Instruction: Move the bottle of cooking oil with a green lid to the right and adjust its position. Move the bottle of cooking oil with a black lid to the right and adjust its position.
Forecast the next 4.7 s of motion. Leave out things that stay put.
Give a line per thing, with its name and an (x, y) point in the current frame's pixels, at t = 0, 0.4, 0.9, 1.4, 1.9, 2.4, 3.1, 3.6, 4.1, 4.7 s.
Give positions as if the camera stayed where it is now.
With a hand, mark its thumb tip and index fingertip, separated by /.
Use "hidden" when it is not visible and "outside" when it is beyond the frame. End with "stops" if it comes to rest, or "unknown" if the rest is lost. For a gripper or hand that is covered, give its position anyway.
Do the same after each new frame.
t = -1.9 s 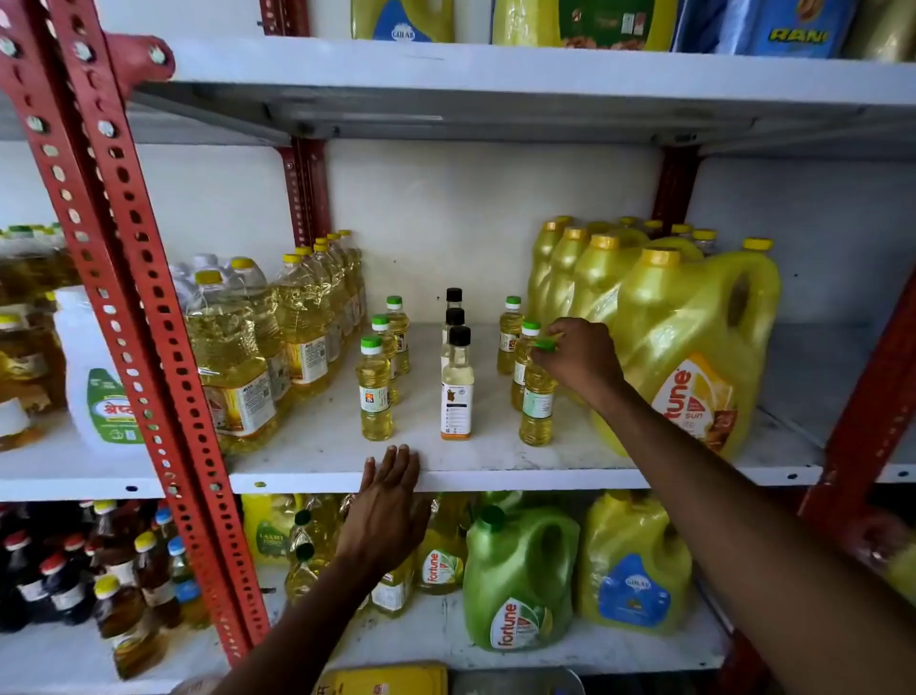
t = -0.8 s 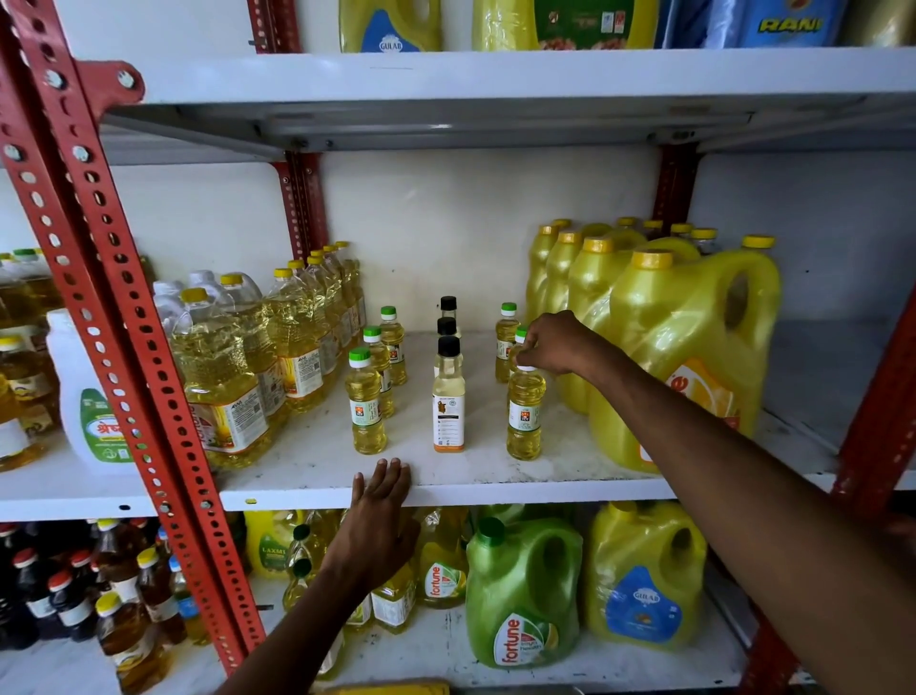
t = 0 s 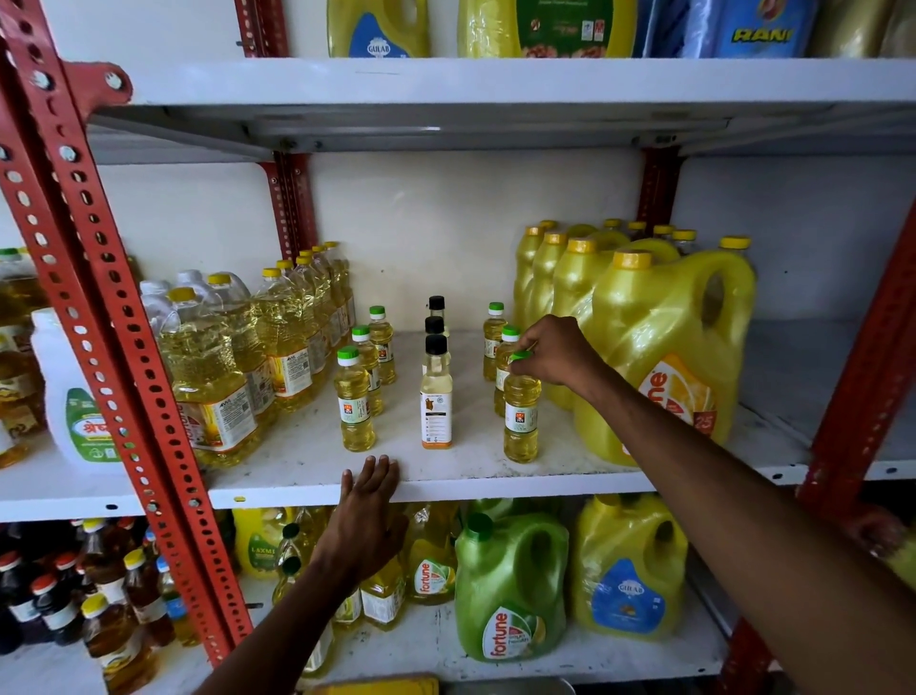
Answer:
left hand: (403, 511)/(393, 455) (406, 508)/(393, 453) (407, 506)/(393, 453) (406, 506)/(391, 453) (405, 506)/(392, 453) (404, 508)/(392, 455) (403, 510)/(394, 453) (361, 513)/(339, 461) (361, 518)/(340, 463) (359, 523)/(342, 464)
right hand: (508, 374)/(516, 352) (508, 378)/(523, 365) (499, 377)/(530, 365) (506, 386)/(522, 362) (506, 383)/(523, 364) (512, 384)/(525, 358) (507, 393)/(523, 359) (440, 350)/(457, 326) (438, 354)/(422, 340) (410, 356)/(426, 342)

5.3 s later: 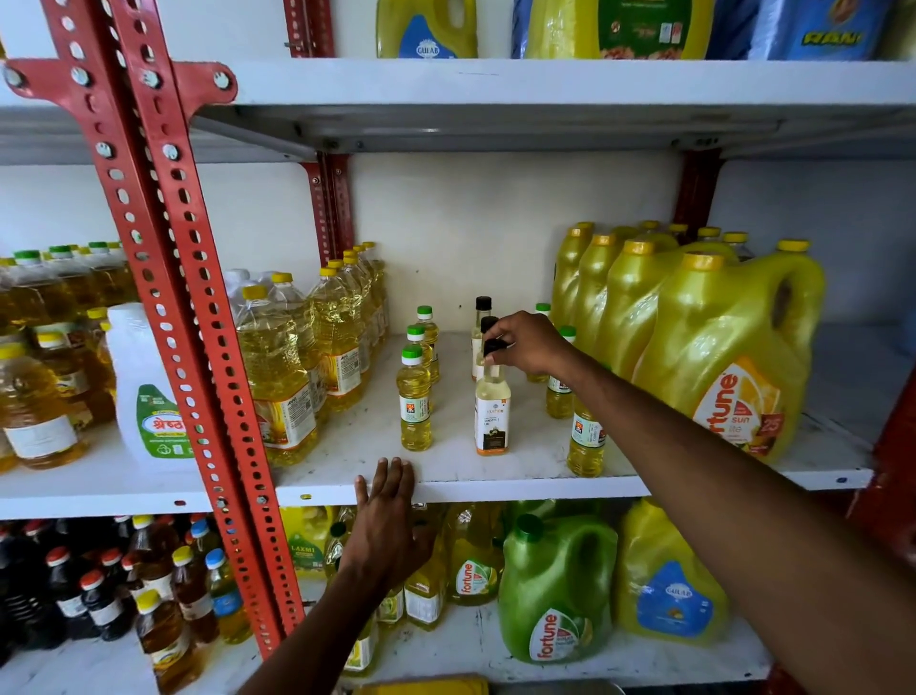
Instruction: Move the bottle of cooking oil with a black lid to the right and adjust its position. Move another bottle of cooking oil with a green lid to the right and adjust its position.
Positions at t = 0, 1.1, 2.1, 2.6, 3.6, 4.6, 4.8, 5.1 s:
small oil bottle with black lid: (492, 401) (501, 418) stops
small oil bottle with green lid: (414, 401) (414, 401) (414, 401) (414, 401) (413, 404) (409, 426) stops
left hand: (435, 517)/(407, 457) (433, 526)/(406, 461) (433, 519)/(407, 459) (396, 523)/(373, 456) (371, 521)/(348, 460) stops
right hand: (487, 366)/(487, 342) (496, 377)/(499, 351) (493, 381)/(493, 352) (468, 355)/(469, 319) (403, 370)/(403, 354) (393, 386)/(406, 372) stops

